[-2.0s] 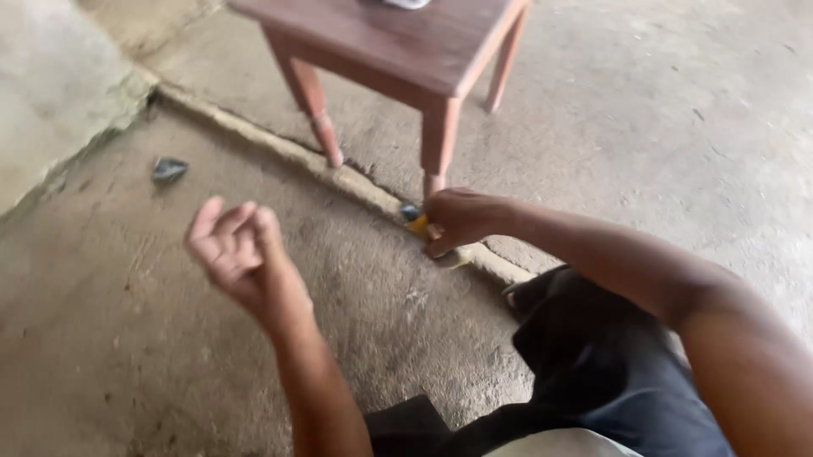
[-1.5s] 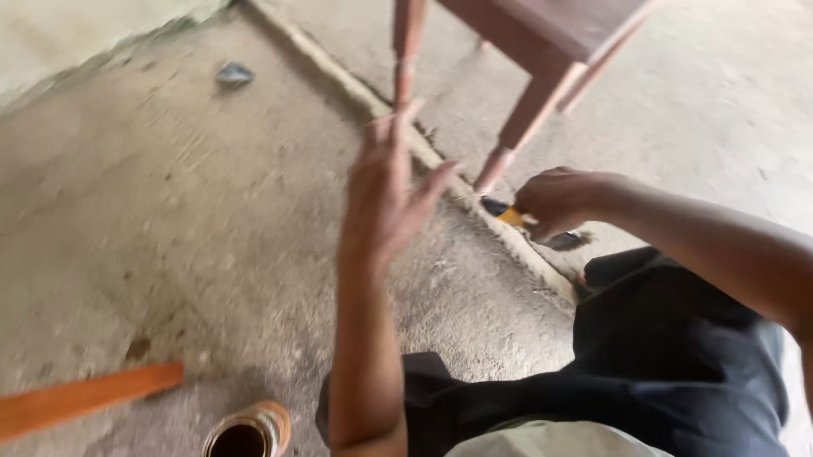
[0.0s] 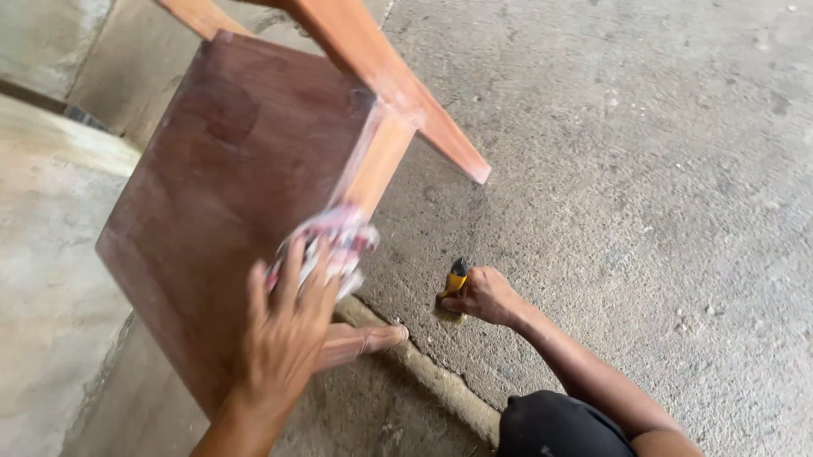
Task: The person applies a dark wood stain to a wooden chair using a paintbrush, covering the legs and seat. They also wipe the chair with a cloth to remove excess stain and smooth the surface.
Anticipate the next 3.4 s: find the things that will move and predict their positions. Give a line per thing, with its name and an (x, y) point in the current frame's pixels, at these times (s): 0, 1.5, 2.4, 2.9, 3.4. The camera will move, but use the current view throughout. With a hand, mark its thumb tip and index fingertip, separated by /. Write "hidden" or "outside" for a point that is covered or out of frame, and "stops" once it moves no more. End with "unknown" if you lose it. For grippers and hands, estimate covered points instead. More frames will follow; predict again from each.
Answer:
yellow-handled paintbrush: (453, 289) (480, 276) (489, 304) (453, 344) (392, 415)
white and red cloth rag: (324, 250) outside (379, 382) (368, 402) (435, 401)
left hand: (320, 294)/(333, 264) outside (358, 398)/(370, 401) (393, 402)/(381, 401) (409, 406)/(435, 402)
right hand: (445, 306)/(452, 295) (464, 284)/(465, 277) (472, 313)/(473, 303) (442, 363)/(451, 358) (410, 444)/(417, 435)

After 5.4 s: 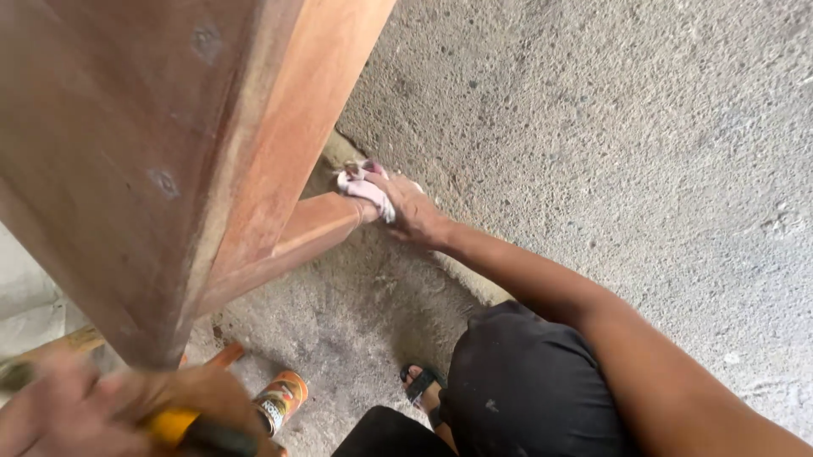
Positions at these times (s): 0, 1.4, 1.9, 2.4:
wooden chair: (178, 152) hidden hidden outside
yellow-handled paintbrush: (159, 425) hidden hidden outside
white and red cloth rag: (368, 188) outside outside outside
right hand: (388, 219)/(380, 174) outside outside outside

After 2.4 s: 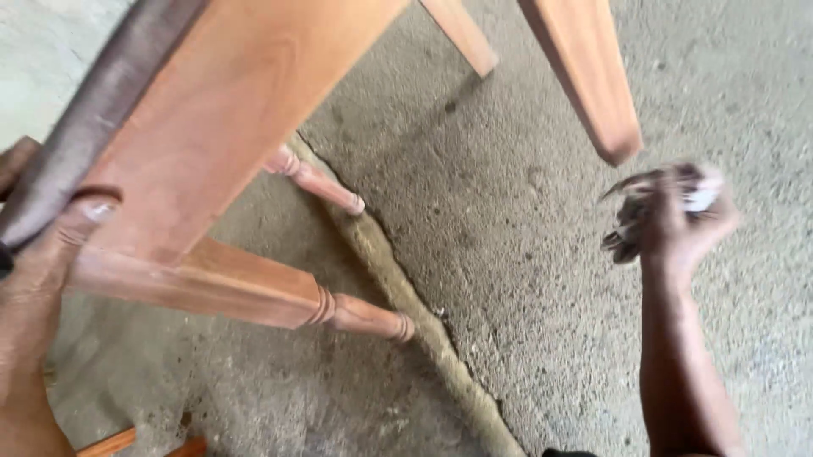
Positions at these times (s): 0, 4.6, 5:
wooden chair: (216, 127) (306, 137) (227, 92)
yellow-handled paintbrush: (4, 260) hidden (40, 250)
left hand: (106, 208)/(54, 173) (51, 239)/(24, 210) (134, 205)/(84, 168)
right hand: (665, 170)/(670, 161) (434, 52)/(408, 38) (426, 32)/(389, 18)

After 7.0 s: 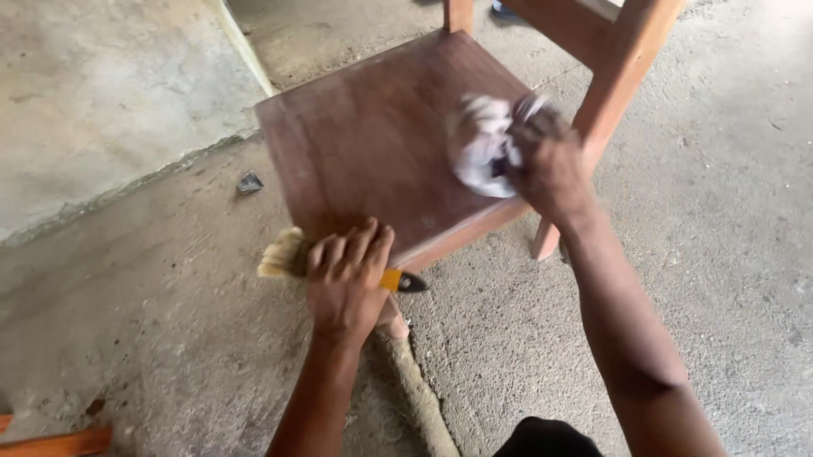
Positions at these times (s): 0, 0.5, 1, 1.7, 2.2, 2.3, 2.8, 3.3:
yellow-handled paintbrush: (346, 269) (152, 383) (140, 378) (156, 358) (200, 360) (201, 360) (216, 355) (298, 400)
white and red cloth rag: (498, 143) (394, 251) (393, 192) (318, 158) (386, 249) (427, 225) (510, 173) (403, 399)
left hand: (371, 256)/(383, 228) (177, 348)/(185, 329) (117, 352)/(145, 335) (141, 328)/(171, 314) (188, 323)/(212, 317) (193, 324)/(217, 321) (184, 322)/(210, 318) (260, 352)/(334, 347)
right hand: (510, 159)/(508, 135) (440, 241)/(416, 195) (332, 208)/(319, 163) (292, 195)/(271, 183) (368, 305)/(358, 240) (406, 260)/(407, 210) (455, 192)/(466, 170) (375, 339)/(364, 328)

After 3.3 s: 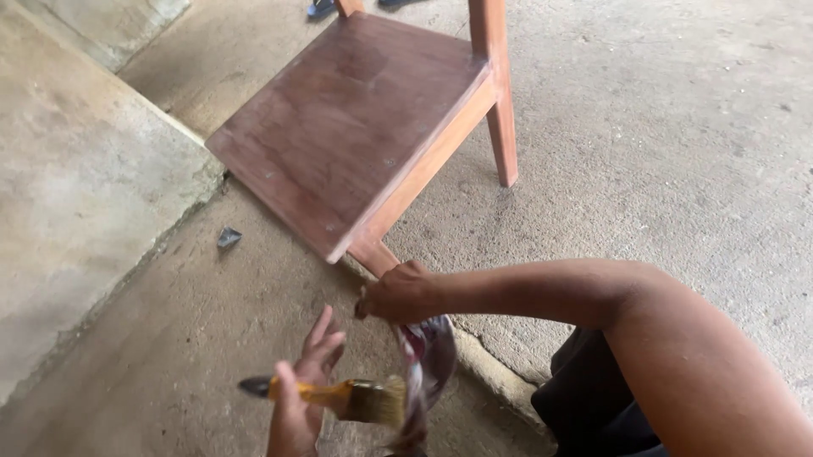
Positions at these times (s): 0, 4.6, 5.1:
yellow-handled paintbrush: (324, 395) (393, 94) (542, 26)
open can of wood stain: hidden outside (230, 134)
left hand: (272, 364)/(340, 339) (204, 452)/outside (279, 146)/(212, 125)
right hand: (376, 326)/(363, 323) (392, 106)/(395, 107) (539, 44)/(529, 43)

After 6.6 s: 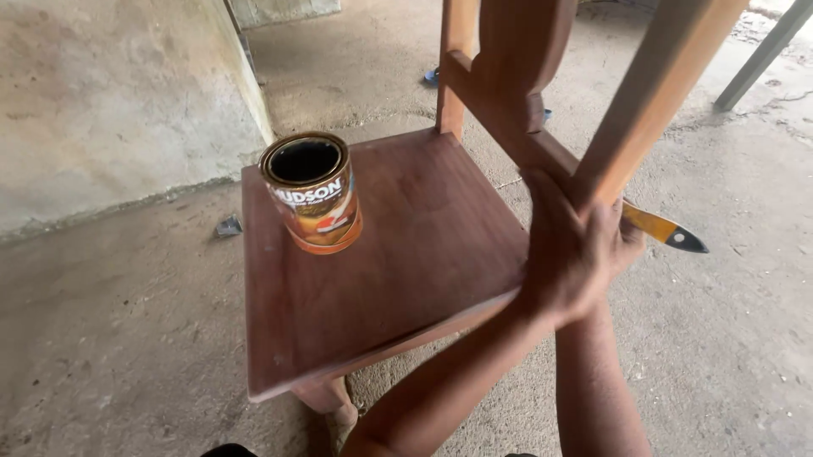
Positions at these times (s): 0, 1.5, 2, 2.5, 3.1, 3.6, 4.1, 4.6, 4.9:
wooden chair: (400, 248) (359, 264) stops
yellow-handled paintbrush: (635, 221) (744, 175) (159, 296) (180, 338) (156, 342) (166, 338) (165, 365) (168, 324) (236, 285)
open can of wood stain: (314, 194) (182, 243) (88, 370) (98, 383) (108, 385) (125, 383) (131, 382) (130, 383) (122, 381)
left hand: (599, 214)/(549, 174) (241, 270)/(186, 214) (160, 390)/(77, 346) (171, 407)/(87, 361) (178, 405)/(86, 357) (189, 402)/(100, 354) (197, 403)/(108, 352) (200, 398)/(97, 360) (201, 394)/(85, 363)
right hand: (623, 206)/(583, 200) (791, 210)/(751, 196) (136, 322)/(145, 308) (165, 369)/(178, 326) (143, 382)/(138, 351) (126, 379)/(156, 359) (161, 411)/(175, 358) (153, 370)/(169, 348) (213, 319)/(230, 303)

